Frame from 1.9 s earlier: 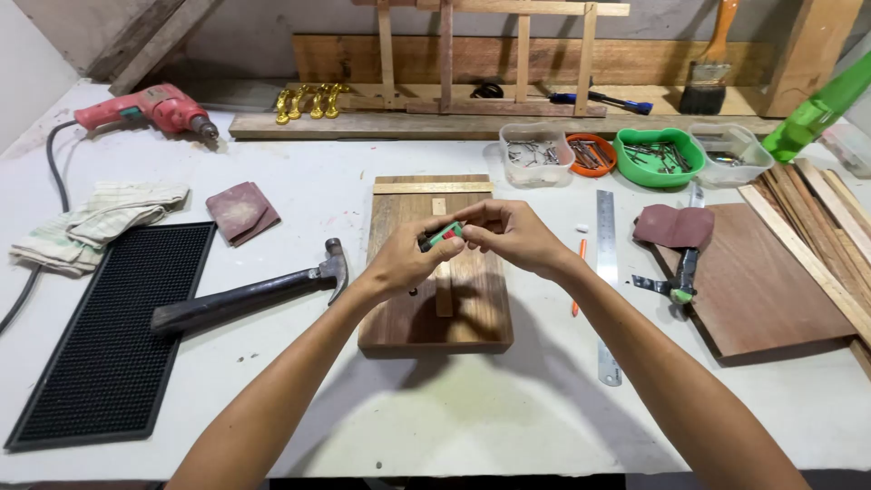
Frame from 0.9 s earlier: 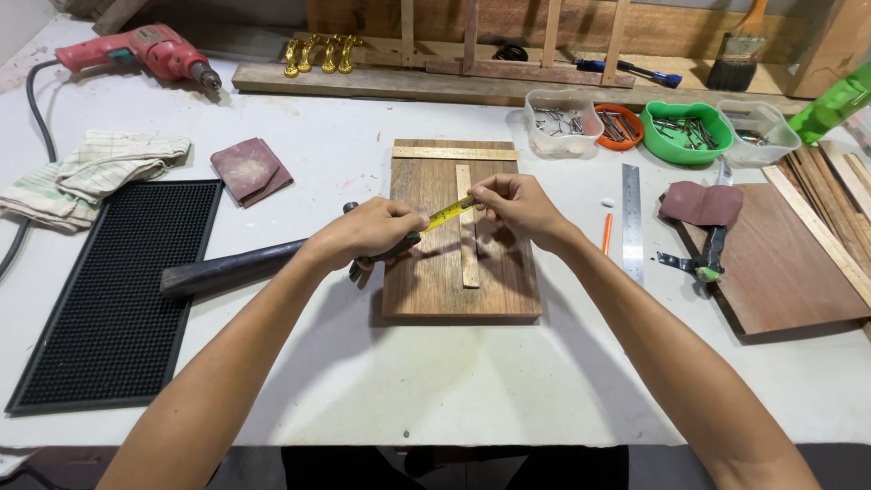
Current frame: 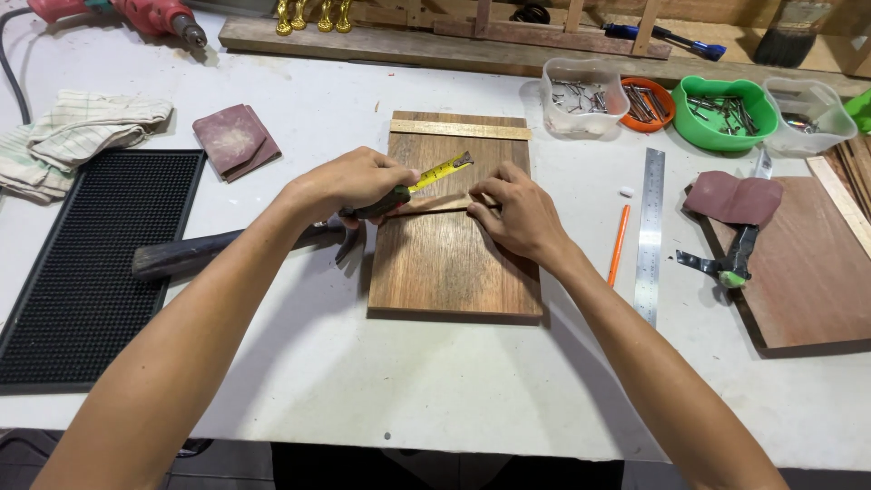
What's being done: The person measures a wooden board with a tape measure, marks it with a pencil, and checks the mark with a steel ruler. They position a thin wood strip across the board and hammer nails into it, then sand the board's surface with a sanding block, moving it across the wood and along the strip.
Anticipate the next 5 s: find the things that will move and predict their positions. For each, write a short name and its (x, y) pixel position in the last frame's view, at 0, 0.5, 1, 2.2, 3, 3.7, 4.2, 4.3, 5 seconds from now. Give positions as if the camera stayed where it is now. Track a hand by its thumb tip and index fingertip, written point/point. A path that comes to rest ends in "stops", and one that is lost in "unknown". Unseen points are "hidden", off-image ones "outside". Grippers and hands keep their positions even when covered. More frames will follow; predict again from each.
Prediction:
green and black tape measure with yellow blade: (385, 203) (409, 209) (473, 206) (465, 202) (443, 204) (403, 196) (408, 198) (408, 198) (445, 201)
thin tan wood strip: (442, 204) (488, 201) (522, 198) (496, 210) (476, 210) (459, 209) (446, 208) (445, 207) (459, 209)
left hand: (414, 176)/(408, 199) (444, 193)/(430, 211) (512, 198)/(481, 213) (507, 193)/(479, 212) (477, 193)/(449, 212) (428, 185)/(406, 194) (409, 195)/(394, 189) (410, 194)/(394, 192) (433, 205)/(432, 196)
right hand: (471, 209)/(476, 196) (532, 179)/(527, 174) (552, 193)/(549, 199) (531, 221)/(532, 200) (539, 216)/(542, 204) (488, 201)/(497, 203) (487, 208)/(495, 202) stops

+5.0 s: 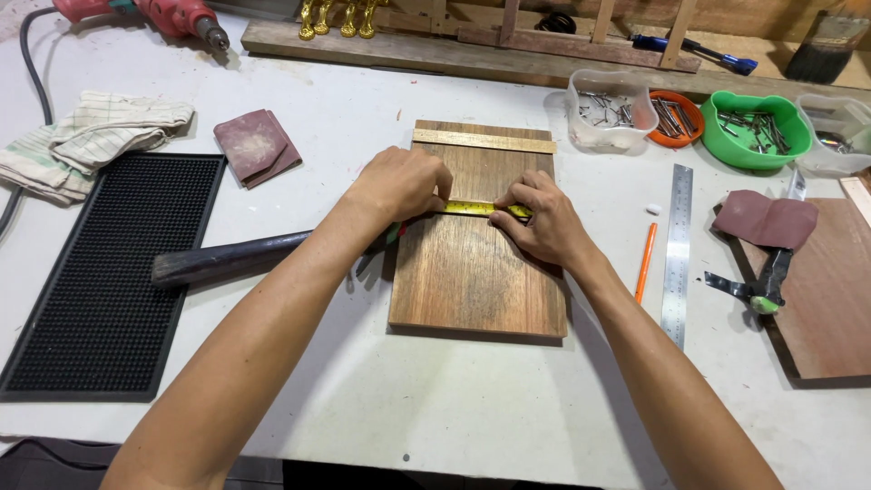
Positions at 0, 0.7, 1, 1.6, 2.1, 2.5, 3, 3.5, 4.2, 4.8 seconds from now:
green and black tape measure with yellow blade: (452, 207) (393, 212) (415, 201) (382, 195) (380, 193) (378, 193) (382, 197) (367, 182) stops
thin tan wood strip: (467, 215) (418, 197) (448, 213) (452, 213) (456, 215) (455, 215) hidden hidden (497, 213) (419, 202)
left hand: (440, 211)/(440, 201) (400, 234)/(385, 205) (405, 207)/(394, 203) (411, 200)/(389, 204) (410, 196)/(388, 200) (410, 194)/(390, 196) (417, 181)/(392, 176) (474, 226)/(473, 208) (481, 198)/(473, 201) (522, 218)/(519, 211)
right hand: (490, 220)/(501, 211) (488, 220)/(497, 213) (488, 220)/(500, 215) (488, 220)/(499, 214) (488, 219)/(498, 212) (491, 218)/(500, 211) (491, 218)/(497, 206) (491, 219)/(502, 199) (549, 219)/(539, 200) (550, 207)/(549, 194)

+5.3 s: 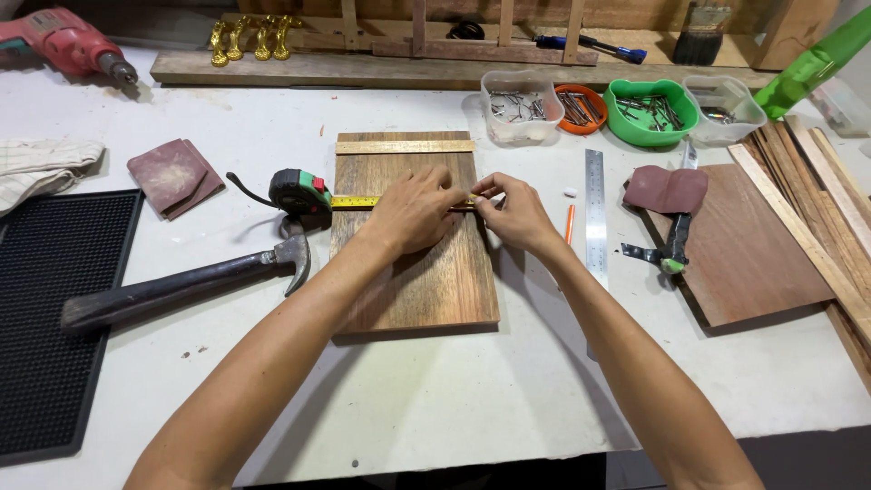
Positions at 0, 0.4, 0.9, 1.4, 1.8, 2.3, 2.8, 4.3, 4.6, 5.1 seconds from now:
green and black tape measure with yellow blade: (299, 193) (297, 191) (303, 183) (301, 192) (301, 192) (301, 192) (301, 192) (301, 192) (309, 190) (323, 187)
thin tan wood strip: (358, 208) (355, 210) (388, 219) stops
small white chalk piece: (570, 192) (570, 192) (570, 192) (570, 192) (570, 192) hidden hidden (401, 208) (369, 193) hidden
left hand: (455, 219)/(462, 197) (453, 225)/(463, 178) (463, 217)/(465, 175) (492, 212)/(485, 160) (553, 198)/(550, 187) (576, 193)/(568, 186) (574, 163)/(569, 166) (380, 216)/(378, 210) (332, 192)/(327, 183) (325, 215)/(309, 170)
right hand: (477, 201)/(477, 192) (478, 217)/(470, 173) (473, 215)/(469, 173) (502, 218)/(495, 179) (584, 204)/(581, 184) (592, 196)/(596, 191) (586, 179)/(581, 162) (410, 209)/(407, 203) (375, 191)/(373, 174) (346, 182)/(332, 180)

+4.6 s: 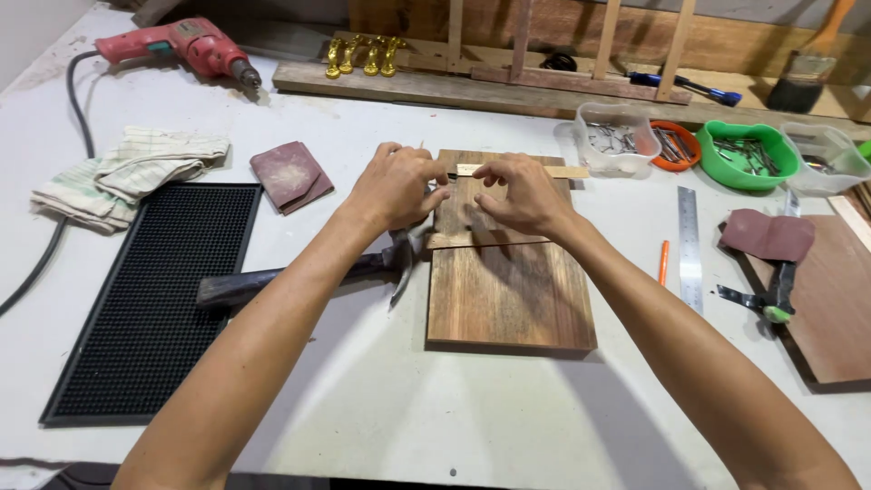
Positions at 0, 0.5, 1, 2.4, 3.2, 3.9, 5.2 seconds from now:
green and black tape measure with yellow blade: (409, 192) (422, 190) (419, 148) (419, 234) (478, 214) (491, 224) (444, 225)
small white chalk piece: (478, 199) hidden hidden hidden hidden (511, 205) (511, 205)
left hand: (447, 194)/(441, 185) (429, 216)/(416, 172) (447, 163)/(422, 129) (458, 258)/(431, 217) (503, 232)/(495, 205) (486, 222)/(482, 242) (447, 219)/(428, 230)
right hand: (482, 197)/(479, 182) (450, 187)/(435, 184) (445, 191)/(441, 166) (443, 226)/(445, 220) (595, 207)/(602, 216) (560, 210)/(568, 219) (524, 222)/(531, 222)

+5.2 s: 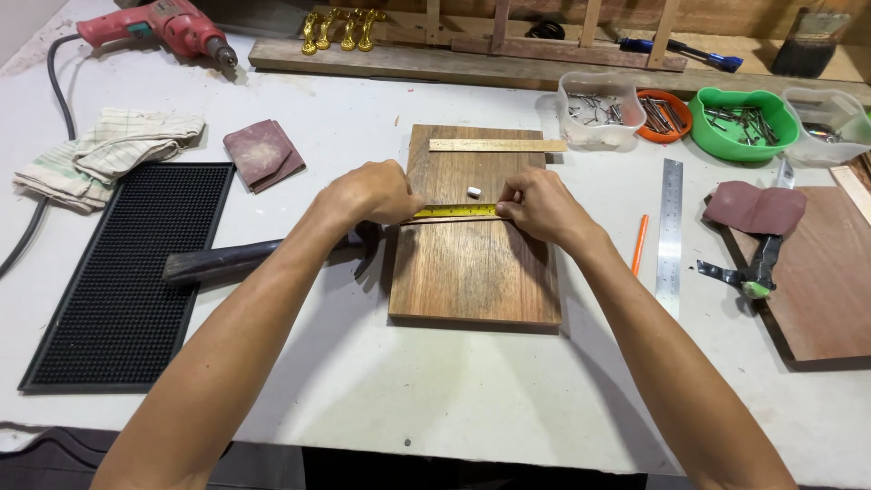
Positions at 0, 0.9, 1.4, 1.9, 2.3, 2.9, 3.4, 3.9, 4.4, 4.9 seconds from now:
green and black tape measure with yellow blade: (419, 212) (422, 214) (428, 197) (431, 201) (438, 202) stops
thin tan wood strip: (452, 219) (452, 219) (464, 209) stops
small white chalk piece: (474, 192) (474, 192) (474, 192) (474, 192) (474, 192) (473, 188) (529, 195) (510, 196) (507, 204) (497, 209)
left hand: (416, 206)/(399, 218) (411, 217)/(400, 212) (419, 202)/(408, 195) (426, 205)/(407, 196) (433, 206)/(402, 197) stops
right hand: (498, 208)/(506, 208) (505, 211)/(514, 211) (498, 220)/(511, 210) (502, 218)/(514, 209) (505, 202)/(514, 205) (478, 195)/(487, 198) (535, 199)/(536, 192) (511, 204)/(516, 198) (512, 213)/(509, 206) (508, 219)/(509, 209)

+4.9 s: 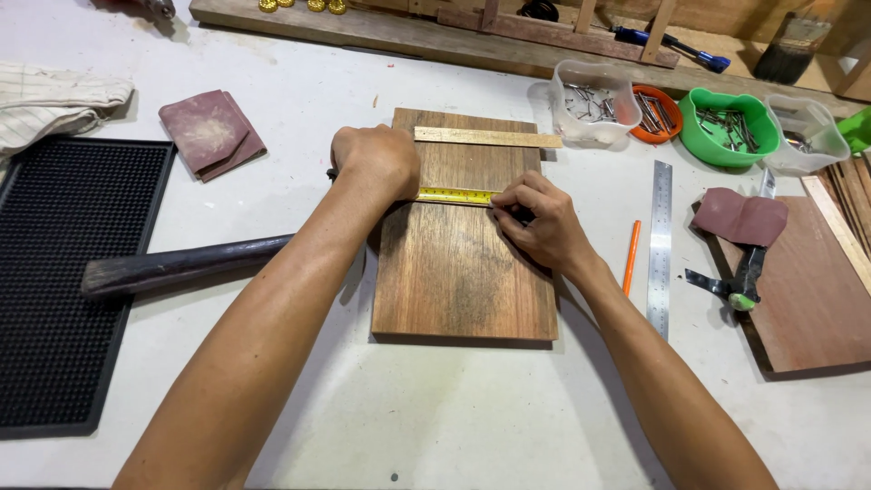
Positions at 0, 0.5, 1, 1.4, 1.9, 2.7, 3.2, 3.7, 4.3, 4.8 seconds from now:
green and black tape measure with yellow blade: (422, 195) (425, 196) (425, 193) (422, 194) (422, 195) (413, 193) (404, 198) (403, 193) (457, 193) (426, 188)
small white chalk piece: (491, 206) (484, 194) (474, 181) (476, 188) (474, 188) (477, 177) (473, 181) hidden hidden (464, 190)
left hand: (393, 184)/(380, 176) (394, 185)/(379, 179) (397, 176)/(393, 176) (398, 186)/(387, 189) (396, 183)/(389, 184) (397, 188)/(395, 184) (383, 191)/(385, 199) (374, 187)/(384, 193) (449, 193)/(454, 173) (432, 189)/(424, 177)
right hand: (497, 213)/(499, 202) (489, 200)/(488, 193) (480, 181)/(472, 175) (481, 186)/(474, 186) (478, 187)/(473, 184) (482, 177)/(478, 173) (474, 183)/(472, 179) (479, 181)/(480, 175) (478, 161)/(480, 161) (466, 186)/(465, 179)

